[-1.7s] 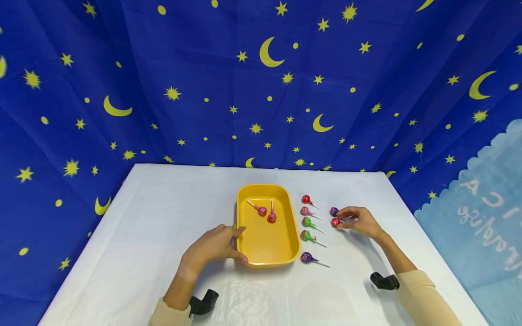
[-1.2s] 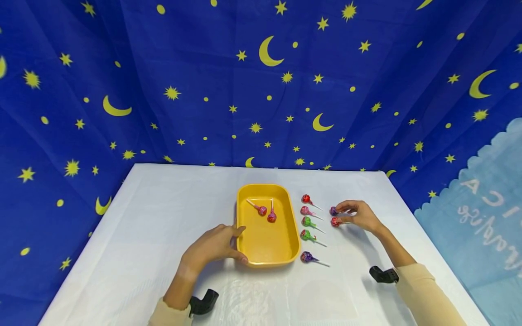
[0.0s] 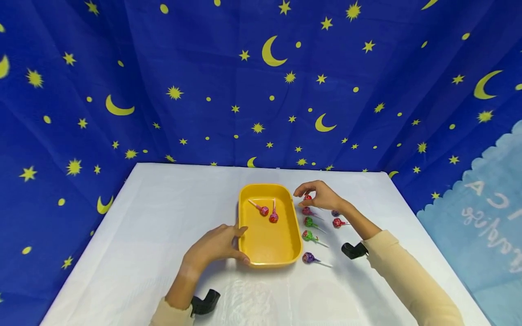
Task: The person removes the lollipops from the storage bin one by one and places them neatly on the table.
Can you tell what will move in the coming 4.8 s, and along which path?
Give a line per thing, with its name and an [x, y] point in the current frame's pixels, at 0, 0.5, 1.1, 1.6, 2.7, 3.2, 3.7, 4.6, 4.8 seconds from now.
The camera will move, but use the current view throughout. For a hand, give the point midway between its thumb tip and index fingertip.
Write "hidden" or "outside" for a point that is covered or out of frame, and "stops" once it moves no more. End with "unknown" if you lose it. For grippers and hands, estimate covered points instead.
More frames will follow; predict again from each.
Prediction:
pink lollipop: [274, 216] [274, 216] [274, 216] [274, 216] [273, 219] [273, 219] [272, 218] [278, 207] [281, 206]
right hand: [295, 201] [278, 206] [273, 212] [272, 214] [272, 220] [269, 223] [269, 222] [273, 212] [276, 209]

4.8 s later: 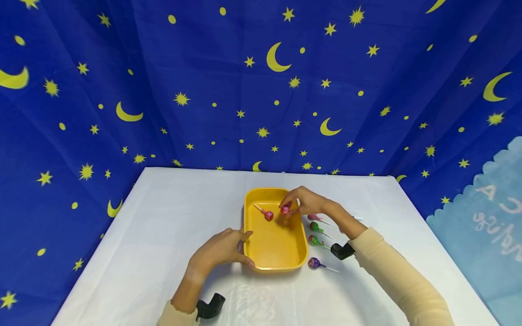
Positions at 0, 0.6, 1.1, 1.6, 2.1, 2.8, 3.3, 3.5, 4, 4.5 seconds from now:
pink lollipop: [285, 209] [305, 208] [318, 211] [335, 220] [344, 232] [346, 240] [346, 240] [346, 241] [346, 241] hidden
right hand: [281, 213] [299, 212] [314, 214] [331, 224] [340, 236] [343, 245] [344, 244] [343, 238] [310, 213] [274, 210]

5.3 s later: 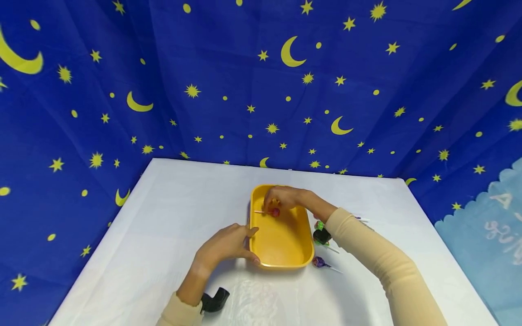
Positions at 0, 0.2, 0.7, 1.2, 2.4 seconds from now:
pink lollipop: [274, 212] [275, 212] [271, 216] [276, 209] [355, 250]
right hand: [268, 213] [269, 216] [272, 215] [276, 212] [352, 252]

